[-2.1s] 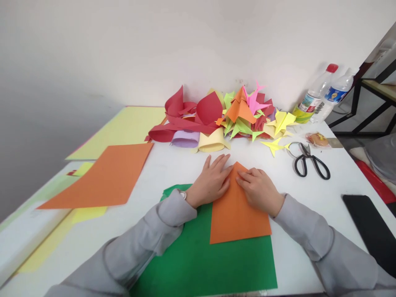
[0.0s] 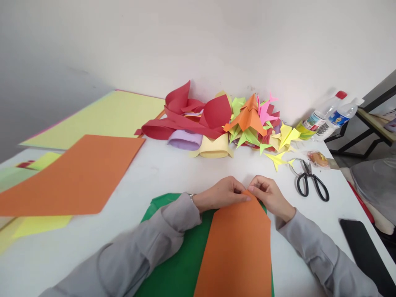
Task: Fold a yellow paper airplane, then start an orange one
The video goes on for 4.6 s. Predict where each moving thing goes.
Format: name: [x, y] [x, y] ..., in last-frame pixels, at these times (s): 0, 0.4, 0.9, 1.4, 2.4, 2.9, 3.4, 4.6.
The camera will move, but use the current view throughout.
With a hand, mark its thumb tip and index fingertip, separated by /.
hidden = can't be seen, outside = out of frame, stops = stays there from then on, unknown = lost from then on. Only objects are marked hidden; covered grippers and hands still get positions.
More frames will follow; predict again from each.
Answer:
left hand: [251, 199]/[233, 200] [250, 198]/[232, 197] [250, 196]/[232, 195] [251, 200]/[231, 194] [251, 192]/[236, 199] [250, 189]/[247, 195] [246, 187]/[242, 190] [250, 186]/[244, 195]
right hand: [247, 187]/[252, 192] [246, 186]/[251, 194] [245, 186]/[251, 196] [246, 184]/[254, 194] [249, 184]/[259, 196] [246, 190]/[259, 199] [247, 192]/[262, 199] [250, 196]/[264, 202]

